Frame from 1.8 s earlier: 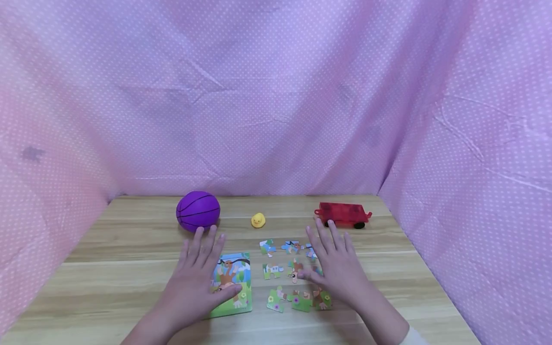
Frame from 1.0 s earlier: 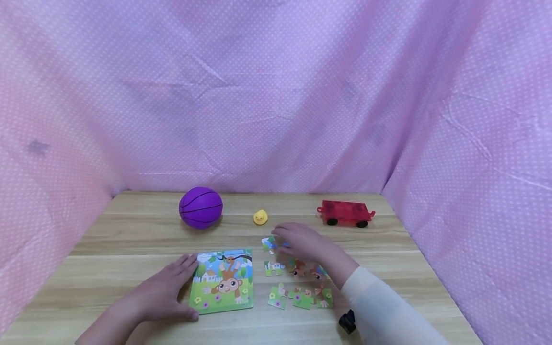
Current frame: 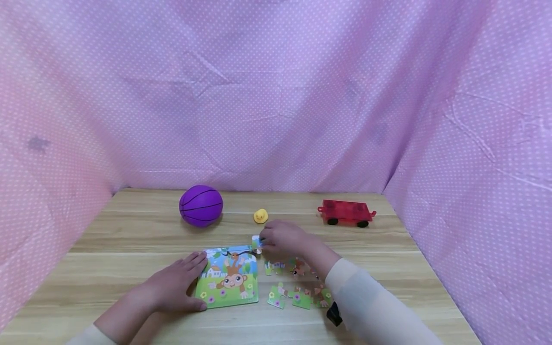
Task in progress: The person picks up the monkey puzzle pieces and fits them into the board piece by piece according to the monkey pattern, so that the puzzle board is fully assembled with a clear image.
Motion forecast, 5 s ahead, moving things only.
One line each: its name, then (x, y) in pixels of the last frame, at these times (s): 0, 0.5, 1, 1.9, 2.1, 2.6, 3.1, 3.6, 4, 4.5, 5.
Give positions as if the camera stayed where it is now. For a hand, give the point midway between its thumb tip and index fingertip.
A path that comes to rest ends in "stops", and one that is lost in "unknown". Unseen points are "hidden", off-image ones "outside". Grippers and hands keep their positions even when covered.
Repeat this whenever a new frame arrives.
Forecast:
puzzle piece with cloud and leaves: (258, 243) (235, 253) (220, 255) stops
puzzle piece with branch and monkey tail: (293, 244) (293, 244) (293, 244) hidden hidden (292, 242) (292, 243) (285, 242) (258, 243) (231, 252) (230, 253)
right hand: (258, 249) (236, 262) (226, 265) (240, 248) (262, 238) (290, 245) (292, 248) (288, 247) (259, 249) (231, 260) (226, 270)

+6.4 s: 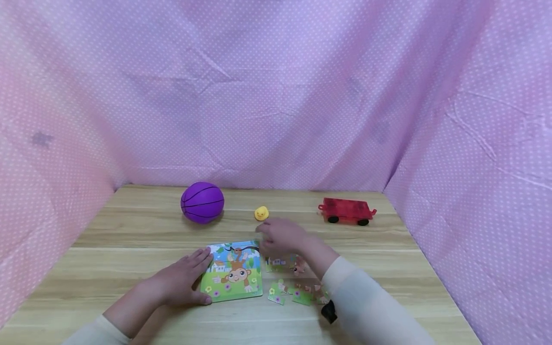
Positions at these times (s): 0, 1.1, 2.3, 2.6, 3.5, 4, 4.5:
puzzle corner piece with dark branch: hidden (311, 242) (277, 239) (257, 244) (250, 249) stops
right hand: (255, 240) (307, 246) (275, 240) (256, 247) (244, 265) (246, 264) (269, 268)

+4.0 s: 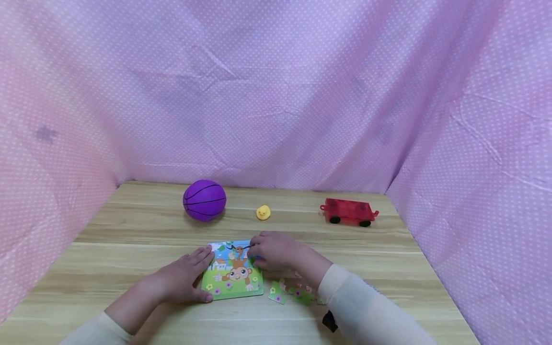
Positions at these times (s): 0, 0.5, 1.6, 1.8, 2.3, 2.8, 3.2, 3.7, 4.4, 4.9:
puzzle piece with white house: hidden (273, 261) (262, 249) (254, 249) (224, 262) (221, 266) stops
right hand: (247, 263) (270, 267) (262, 256) (256, 254) (223, 265) (224, 277) (217, 276) (219, 283) stops

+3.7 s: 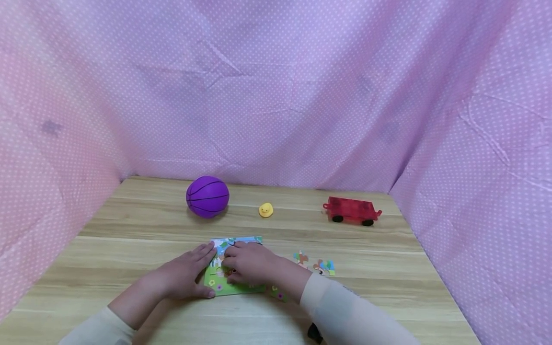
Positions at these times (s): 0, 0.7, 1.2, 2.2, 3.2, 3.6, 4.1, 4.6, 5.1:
puzzle piece with monkey forehead: (301, 260) (301, 260) (301, 260) (301, 260) (300, 260) (300, 260) (292, 253) (284, 253) (262, 254)
right hand: (222, 279) (222, 281) (223, 278) (222, 277) (251, 250) (296, 264) (287, 260) (281, 258) (261, 256)

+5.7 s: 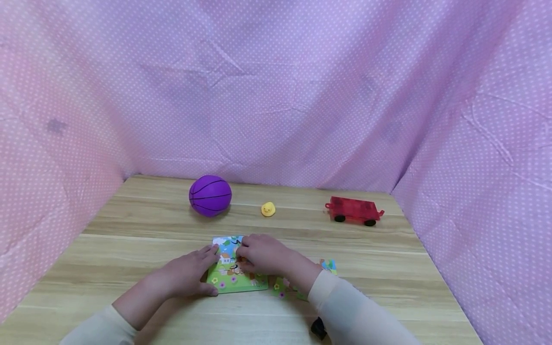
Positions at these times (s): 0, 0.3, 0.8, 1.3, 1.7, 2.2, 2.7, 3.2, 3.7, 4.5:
puzzle piece with monkey eye and tree: (328, 265) (328, 265) (328, 265) (328, 265) (328, 265) (328, 265) (328, 265) (314, 258) (291, 257) (255, 261)
right hand: (235, 267) (233, 272) (234, 274) (232, 277) (234, 277) (248, 264) (314, 257) (312, 265) (287, 264) (245, 265)

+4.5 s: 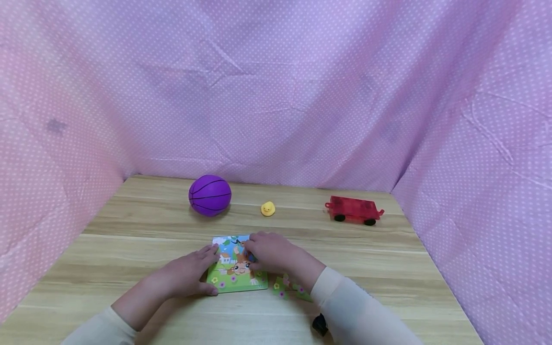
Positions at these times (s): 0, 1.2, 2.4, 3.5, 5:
green puzzle piece with flowers: (281, 287) (281, 287) (263, 275) (222, 277) (222, 281)
right hand: (245, 265) (267, 274) (262, 277) (221, 270) (225, 294)

